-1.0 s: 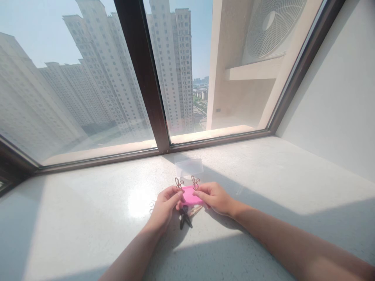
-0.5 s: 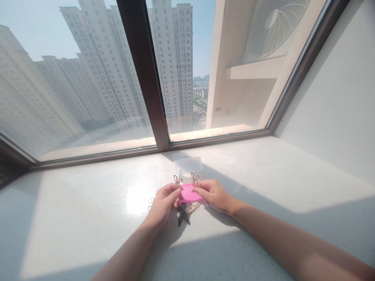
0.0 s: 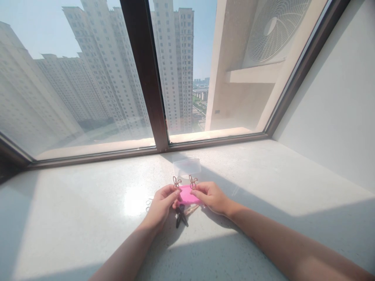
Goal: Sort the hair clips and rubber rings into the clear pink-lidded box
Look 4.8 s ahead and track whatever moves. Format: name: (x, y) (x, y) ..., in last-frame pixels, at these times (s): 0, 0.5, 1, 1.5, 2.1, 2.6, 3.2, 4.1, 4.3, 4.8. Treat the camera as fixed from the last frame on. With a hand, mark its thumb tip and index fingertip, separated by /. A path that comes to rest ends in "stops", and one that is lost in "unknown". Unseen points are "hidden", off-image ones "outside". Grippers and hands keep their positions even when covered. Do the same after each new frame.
right hand: (192, 192)/(196, 201) (192, 193)/(197, 202) (192, 192)/(194, 200) (192, 193)/(193, 201) (192, 193)/(194, 200) (192, 193)/(197, 203) (194, 193)/(191, 194) stops

